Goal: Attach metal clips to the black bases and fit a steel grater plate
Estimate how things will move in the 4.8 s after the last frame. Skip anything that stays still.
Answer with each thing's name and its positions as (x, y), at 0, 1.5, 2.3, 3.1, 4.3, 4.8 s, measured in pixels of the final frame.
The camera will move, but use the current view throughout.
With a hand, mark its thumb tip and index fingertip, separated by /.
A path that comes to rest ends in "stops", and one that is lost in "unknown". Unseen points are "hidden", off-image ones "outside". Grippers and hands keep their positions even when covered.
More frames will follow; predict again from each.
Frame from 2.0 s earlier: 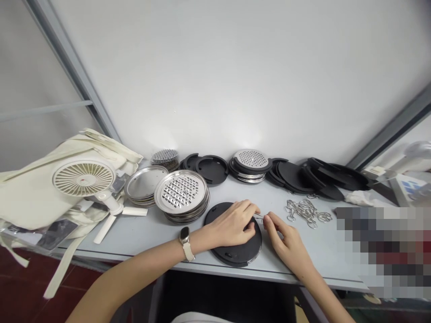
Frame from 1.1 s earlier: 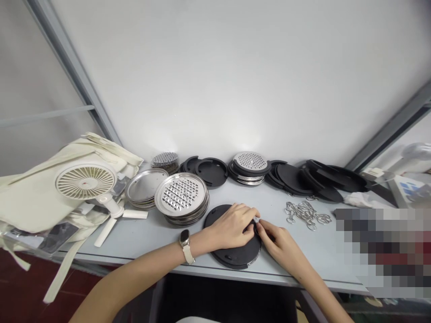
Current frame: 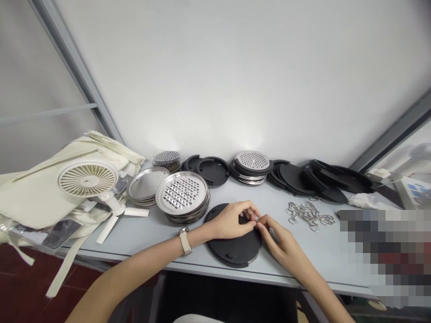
left hand: (256, 223)/(261, 218) (257, 217)/(255, 214) (251, 213)/(252, 212) (252, 225)/(256, 216) (253, 228)/(260, 219) (253, 227)/(256, 216)
right hand: (261, 226)/(261, 234) (262, 224)/(265, 234) (259, 222)/(265, 234) (259, 223)/(265, 236) (269, 216)/(273, 230) (259, 223)/(264, 233)

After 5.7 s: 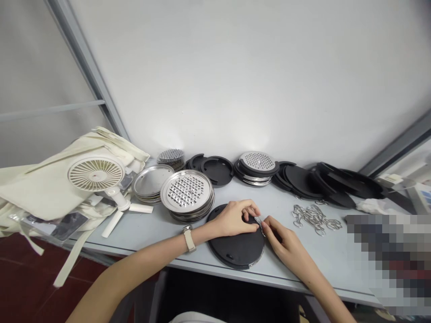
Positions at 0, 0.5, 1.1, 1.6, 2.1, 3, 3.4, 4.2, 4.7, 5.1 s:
left hand: (257, 228)/(260, 217) (258, 228)/(261, 215) (259, 228)/(261, 217) (255, 215)/(260, 215) (252, 216)/(259, 217) (259, 224)/(262, 224) (258, 224)/(262, 222) (263, 225)/(265, 220) (265, 229)/(268, 224) (265, 228)/(268, 227)
right hand: (263, 225)/(270, 237) (262, 225)/(268, 236) (269, 220)/(273, 231) (262, 226)/(266, 235) (263, 224)/(267, 235) (263, 225)/(264, 234) (263, 228)/(263, 226) (271, 222)/(272, 222) (277, 224)/(276, 221) (273, 222)/(273, 222)

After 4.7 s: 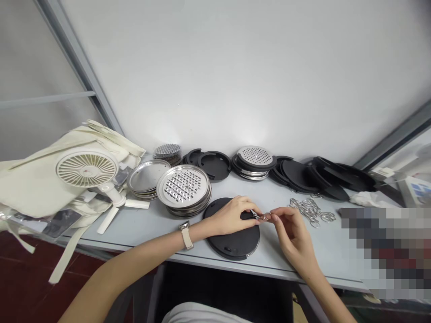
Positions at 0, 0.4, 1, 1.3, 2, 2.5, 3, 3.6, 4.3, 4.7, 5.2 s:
left hand: (262, 223)/(265, 218) (262, 222)/(265, 220) (262, 220)/(261, 217) (264, 221)/(261, 214) (263, 217)/(261, 215) (257, 217)/(255, 209) (254, 223)/(256, 210) (255, 223)/(260, 212) stops
right hand: (273, 217)/(273, 214) (270, 216)/(270, 215) (268, 216)/(270, 220) (272, 217)/(272, 218) (261, 221)/(260, 217) (266, 216)/(267, 226) (260, 219)/(264, 231) (260, 222)/(266, 235) (260, 221)/(265, 234) stops

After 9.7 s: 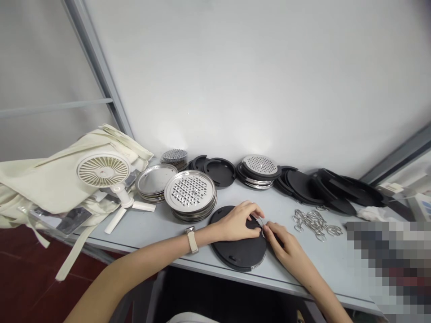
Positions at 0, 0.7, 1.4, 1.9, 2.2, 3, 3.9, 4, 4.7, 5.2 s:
left hand: (259, 232)/(265, 220) (259, 230)/(266, 221) (256, 225)/(262, 217) (258, 231)/(261, 213) (259, 232)/(262, 213) (262, 236)/(265, 218) stops
right hand: (264, 228)/(266, 240) (264, 228)/(268, 242) (268, 225)/(275, 241) (266, 226)/(270, 240) (265, 228)/(268, 242) (263, 229)/(266, 244) (263, 229)/(267, 244) (263, 229)/(269, 244) (264, 227)/(271, 242) (263, 229)/(269, 245)

